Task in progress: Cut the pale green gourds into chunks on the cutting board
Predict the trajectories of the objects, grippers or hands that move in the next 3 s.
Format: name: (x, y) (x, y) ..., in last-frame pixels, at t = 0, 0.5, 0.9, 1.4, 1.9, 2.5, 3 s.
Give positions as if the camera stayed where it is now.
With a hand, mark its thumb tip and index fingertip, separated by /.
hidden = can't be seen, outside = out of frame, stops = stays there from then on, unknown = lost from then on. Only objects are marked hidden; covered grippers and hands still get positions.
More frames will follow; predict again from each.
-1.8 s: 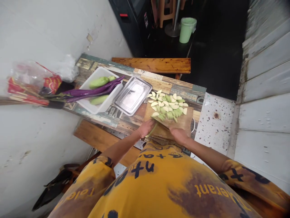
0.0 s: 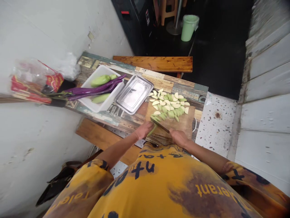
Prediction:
left hand: (151, 130)/(155, 127) (151, 131)/(155, 127) (150, 132)/(154, 128) (148, 133)/(152, 130) (148, 136)/(152, 130) (151, 132)/(156, 128) (151, 133)/(154, 129)

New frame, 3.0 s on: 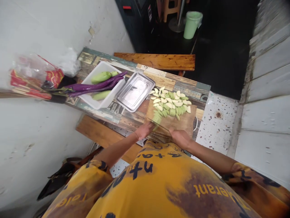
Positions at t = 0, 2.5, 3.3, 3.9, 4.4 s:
kitchen cleaver: (160, 127) (159, 133) (158, 119) (157, 110) (159, 100)
pale green gourd half: (155, 124) (155, 122) (154, 115) (154, 103) hidden
left hand: (151, 131)/(155, 127) (149, 133)/(152, 132) (150, 126)/(148, 124) (152, 113)/(152, 113) (153, 103)/(152, 102)
right hand: (172, 136)/(169, 132) (168, 140)/(169, 138) unknown

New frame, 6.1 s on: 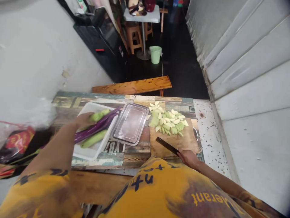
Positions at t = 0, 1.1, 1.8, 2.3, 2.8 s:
kitchen cleaver: (169, 147) (181, 143) (178, 147) (177, 145) (174, 146)
whole pale green gourd: hidden (160, 152) (160, 153) (153, 149) (156, 156)
right hand: (178, 153)/(179, 154) (191, 151)/(191, 152) (189, 154)/(189, 155) (188, 151)/(188, 152) (185, 152)/(186, 153)

